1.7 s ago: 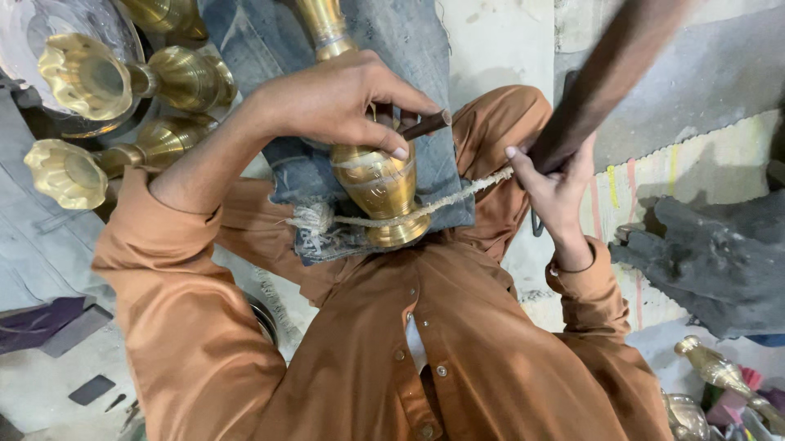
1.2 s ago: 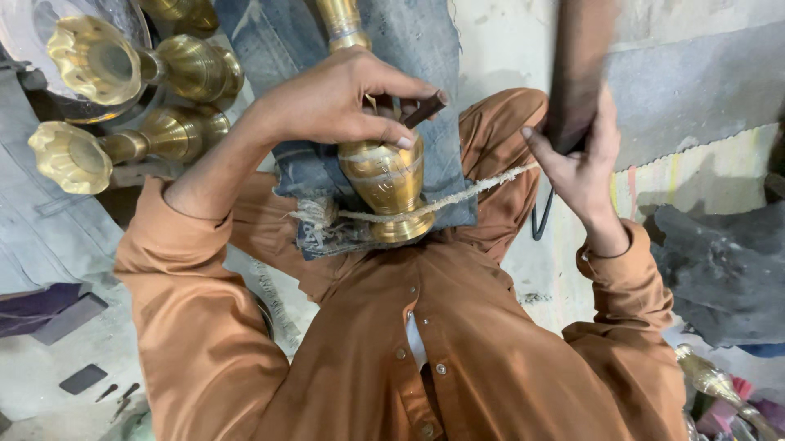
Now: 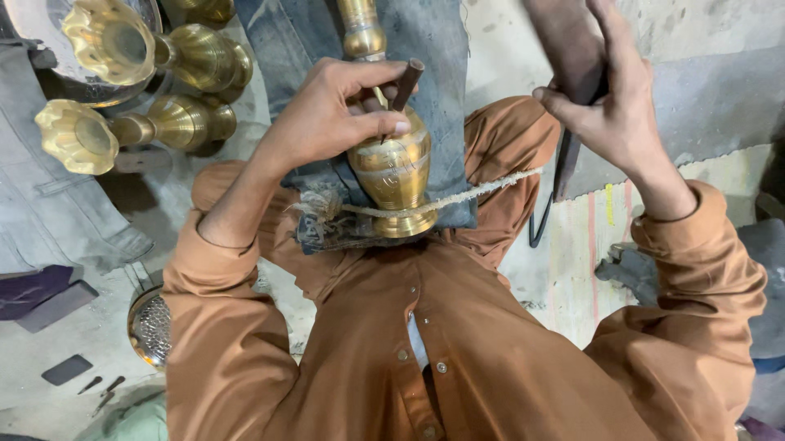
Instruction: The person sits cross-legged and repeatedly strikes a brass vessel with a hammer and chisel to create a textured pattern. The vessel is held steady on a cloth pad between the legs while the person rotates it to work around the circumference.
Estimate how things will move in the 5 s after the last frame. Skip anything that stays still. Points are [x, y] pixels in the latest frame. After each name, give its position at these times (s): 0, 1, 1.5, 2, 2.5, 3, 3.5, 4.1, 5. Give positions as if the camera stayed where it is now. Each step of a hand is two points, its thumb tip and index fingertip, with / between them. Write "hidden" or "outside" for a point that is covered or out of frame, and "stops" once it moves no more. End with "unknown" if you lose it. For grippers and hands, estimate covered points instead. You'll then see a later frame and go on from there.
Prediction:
dark wooden mallet stick: [567, 43] [551, 33] [501, 28] [466, 32] [465, 52] [516, 132] [544, 128] [589, 112] [568, 104]
small metal chisel: [405, 89] [387, 94] [381, 95] [379, 98] [372, 84] [402, 111] [426, 98] [431, 105] [430, 95]
engraved brass vase: [390, 157] [395, 158] [394, 159] [394, 157] [393, 155] [398, 168] [400, 165] [403, 172] [397, 163]
left hand: [403, 124]/[411, 74] [396, 125]/[393, 91] [393, 127]/[391, 93] [390, 127]/[387, 84] [384, 108]/[376, 71] [414, 140]/[415, 92] [424, 124]/[424, 83] [424, 130]/[434, 91] [428, 122]/[432, 78]
right hand: [546, 98]/[592, 6] [539, 71]/[562, 27] [544, 67]/[544, 8] [543, 67]/[546, 12] [560, 89]/[560, 40] [503, 190]/[507, 157] [513, 174]/[529, 140] [558, 118]/[605, 67] [545, 119]/[581, 75]

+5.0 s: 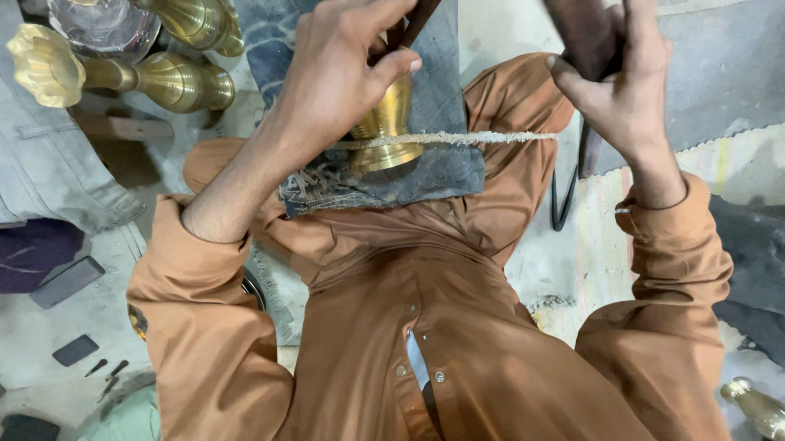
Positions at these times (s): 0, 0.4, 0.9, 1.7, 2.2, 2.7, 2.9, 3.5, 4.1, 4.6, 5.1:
dark wooden mallet stick: [584, 37] [613, 36] [574, 47] [602, 58] [598, 48] [541, 54] [614, 57] [576, 66] [579, 69] [612, 73] [569, 32]
small metal chisel: [417, 22] [419, 33] [431, 36] [440, 42] [442, 47] [446, 55] [448, 57] [449, 64] [447, 73] [446, 83] [407, 57]
left hand: [418, 58]/outside [415, 69]/[421, 9] [419, 73]/[428, 17] [428, 79]/[435, 27] [427, 89]/[445, 26] [432, 94]/[447, 39] [430, 94]/[451, 33] [427, 101]/[455, 42] [430, 104]/[459, 51] [426, 108]/[457, 63] [417, 87]/[411, 41]
right hand: [558, 62]/outside [574, 61]/[610, 23] [557, 78]/[606, 7] [553, 83]/[617, 5] [549, 86]/[604, 19] [557, 95]/[602, 30] [554, 95]/[608, 44] [574, 106]/[650, 51] [549, 105]/[628, 64] [554, 113]/[611, 76] [606, 56]/[644, 19]

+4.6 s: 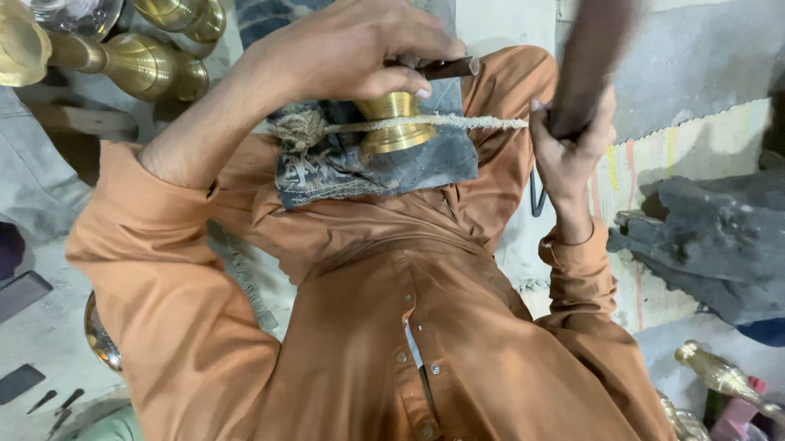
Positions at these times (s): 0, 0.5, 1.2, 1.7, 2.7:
dark wooden mallet stick: [591, 64] [560, 21] [585, 28] [613, 36] [497, 50]
small metal chisel: [446, 69] [412, 41] [416, 46] [417, 59] [401, 79]
left hand: [427, 94]/[457, 49] [420, 72]/[417, 24] [413, 78]/[415, 29] [419, 86]/[421, 43] [411, 94]/[409, 63]
right hand: [538, 103]/[591, 66] [593, 45]/[631, 9] [583, 59]/[615, 24] [570, 63]/[604, 3] [584, 71]/[619, 12]

